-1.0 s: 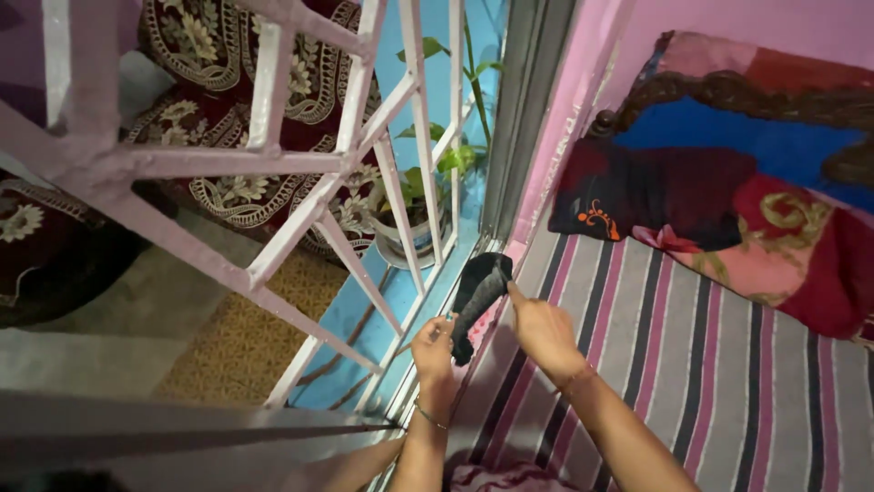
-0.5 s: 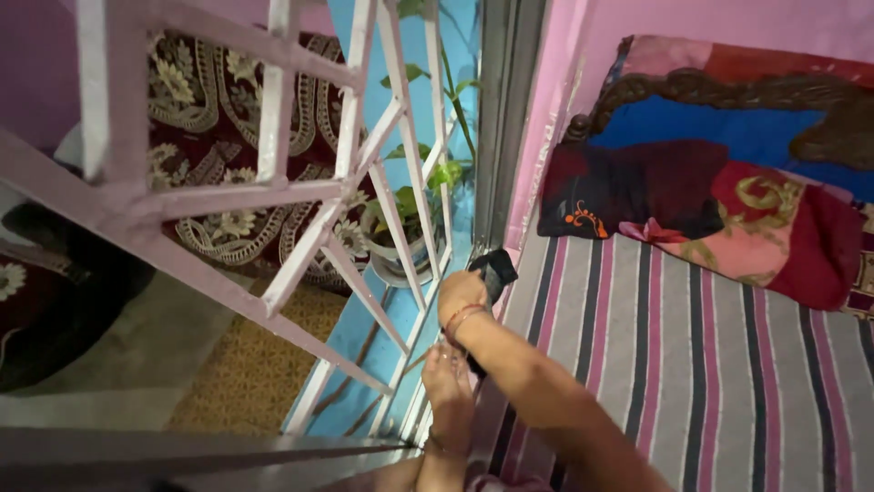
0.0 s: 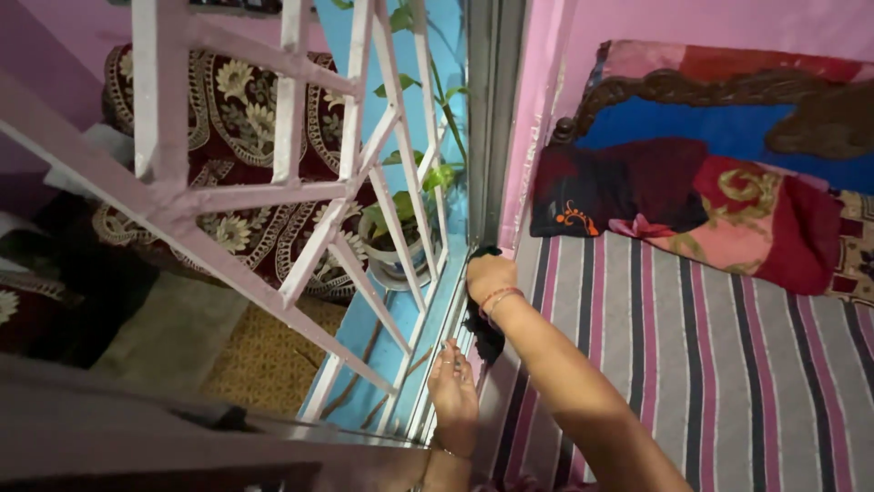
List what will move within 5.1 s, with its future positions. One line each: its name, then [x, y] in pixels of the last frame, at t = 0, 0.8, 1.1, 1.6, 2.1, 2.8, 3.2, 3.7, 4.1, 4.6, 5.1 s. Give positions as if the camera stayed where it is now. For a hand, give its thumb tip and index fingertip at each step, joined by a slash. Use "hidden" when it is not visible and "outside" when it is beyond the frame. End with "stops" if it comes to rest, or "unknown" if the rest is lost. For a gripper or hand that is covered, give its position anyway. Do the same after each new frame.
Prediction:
black cloth rag: [483, 325] [495, 325] [490, 265] [485, 290] [495, 279] [487, 290] [486, 290] [475, 308] [478, 320] [467, 312] [467, 312]
blue-handled screwdriver: hidden hidden hidden hidden [498, 259] [492, 281] [489, 294] [485, 317] [516, 318] [493, 305] [472, 293]
left hand: [444, 351]/[451, 344] [450, 347]/[451, 342] [448, 344]/[453, 340] [443, 342]/[449, 336] [448, 337]/[456, 336] [442, 277]/[452, 274] [432, 283]/[440, 280] [432, 318]/[438, 317] [423, 338]/[423, 342] [412, 355]/[416, 352] [431, 354]/[436, 350]
right hand: [476, 275]/[477, 278] [485, 275]/[490, 273] [486, 290]/[491, 261] [499, 287]/[493, 260] [504, 277]/[502, 254] [496, 300]/[489, 279] [505, 312]/[488, 292] [521, 324]/[492, 314] [523, 313]/[510, 301] [494, 289]/[480, 264] [497, 286]/[480, 259]

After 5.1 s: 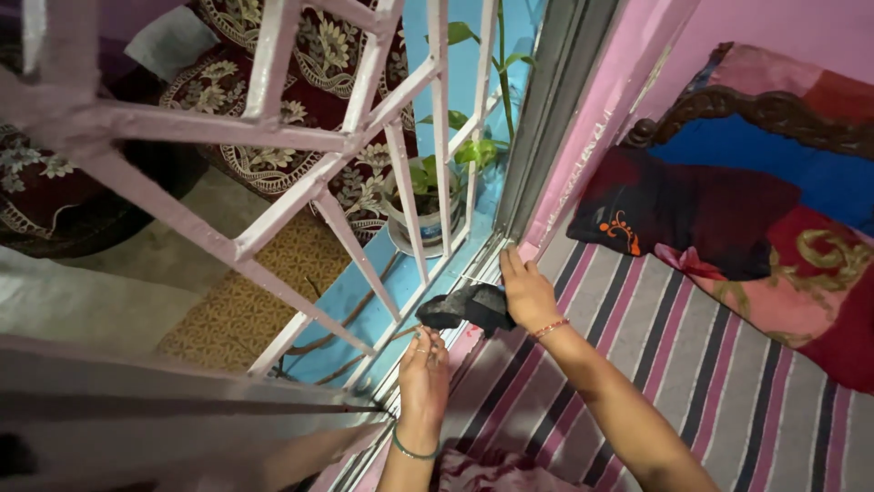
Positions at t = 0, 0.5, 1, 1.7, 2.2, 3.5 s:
blue-handled screwdriver: [483, 284] [517, 275] [521, 248] [511, 243] [485, 248] [525, 277]
right hand: [512, 285]/[504, 253] [519, 277]/[502, 255] [522, 263]/[509, 247] [513, 248]/[518, 243] [507, 250]/[511, 249] [509, 299]/[511, 287]

